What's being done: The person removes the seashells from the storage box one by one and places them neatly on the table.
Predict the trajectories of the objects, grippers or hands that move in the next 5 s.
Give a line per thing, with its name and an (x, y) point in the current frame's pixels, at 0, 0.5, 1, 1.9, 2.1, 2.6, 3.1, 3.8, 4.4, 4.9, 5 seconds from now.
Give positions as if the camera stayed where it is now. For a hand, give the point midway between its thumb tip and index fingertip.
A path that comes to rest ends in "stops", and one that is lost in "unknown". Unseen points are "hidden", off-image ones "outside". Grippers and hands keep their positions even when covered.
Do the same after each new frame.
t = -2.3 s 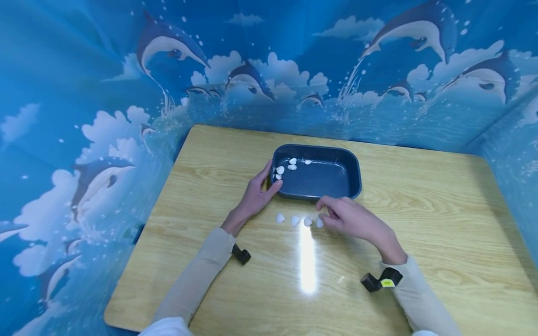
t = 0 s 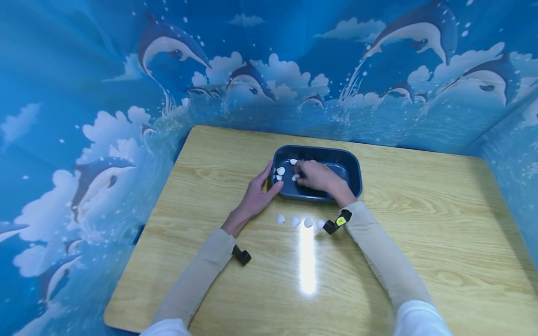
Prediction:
white seashell: (295, 177) (297, 180) (297, 182) (297, 182) (297, 183) (296, 183) (298, 183) (301, 182) (296, 204) (280, 233) (279, 234)
right hand: (294, 177) (296, 180) (298, 180) (297, 182) (297, 183) (296, 183) (297, 183) (303, 183) (298, 206) (281, 234) (281, 235)

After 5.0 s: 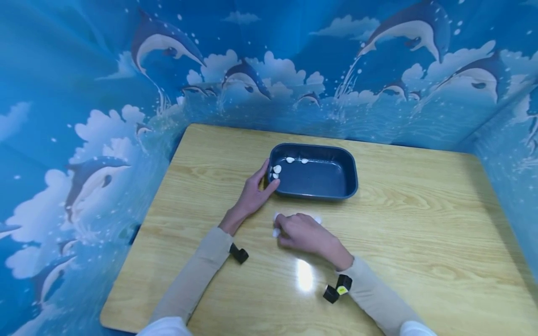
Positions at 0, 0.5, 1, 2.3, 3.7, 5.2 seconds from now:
white seashell: (290, 160) (290, 160) (290, 160) (290, 164) (295, 173) (297, 179)
right hand: (277, 233) (277, 230) (297, 182) (289, 166) (295, 172) (296, 179)

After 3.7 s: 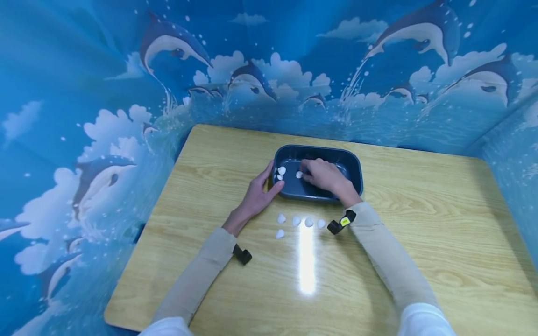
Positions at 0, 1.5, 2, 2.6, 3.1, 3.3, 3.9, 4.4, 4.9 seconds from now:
white seashell: (299, 175) (302, 180) (303, 183) (297, 213) (295, 231) (294, 234) stops
right hand: (300, 174) (301, 181) (304, 184) (299, 215) (296, 233) (295, 235) (297, 229) (301, 187) (285, 174)

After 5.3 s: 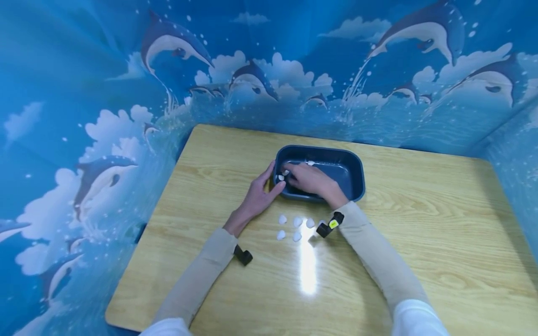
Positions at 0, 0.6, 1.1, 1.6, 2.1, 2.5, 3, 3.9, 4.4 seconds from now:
white seashell: (286, 173) (300, 175) (305, 175) (306, 175) (304, 177) (306, 180) (306, 181) (307, 184) (307, 185)
right hand: (284, 176) (296, 175) (301, 175) (305, 177) (308, 180) (309, 177) (305, 181) (305, 185) (305, 187)

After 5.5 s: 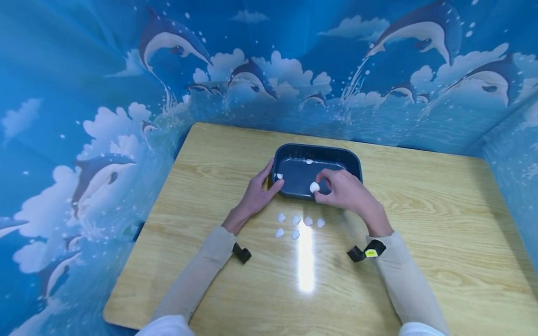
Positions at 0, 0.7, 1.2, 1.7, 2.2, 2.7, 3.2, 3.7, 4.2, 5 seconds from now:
white seashell: (314, 188) (311, 232) (309, 236) stops
white seashell: (309, 161) (309, 161) (309, 161) (309, 161) (309, 161) (309, 162) (303, 170) (303, 172) (306, 174) (312, 176)
right hand: (315, 190) (311, 234) (310, 237) (320, 189) (313, 168) (308, 165) (303, 169) (301, 174) (302, 176) (311, 175)

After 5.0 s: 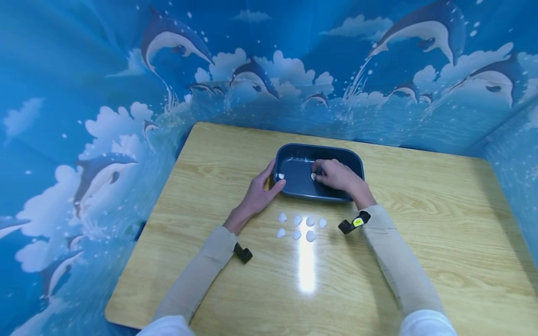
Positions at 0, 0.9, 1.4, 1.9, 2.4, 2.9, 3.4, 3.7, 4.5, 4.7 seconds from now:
right hand: (312, 175) (310, 179) (304, 183) (305, 179) (311, 177) stops

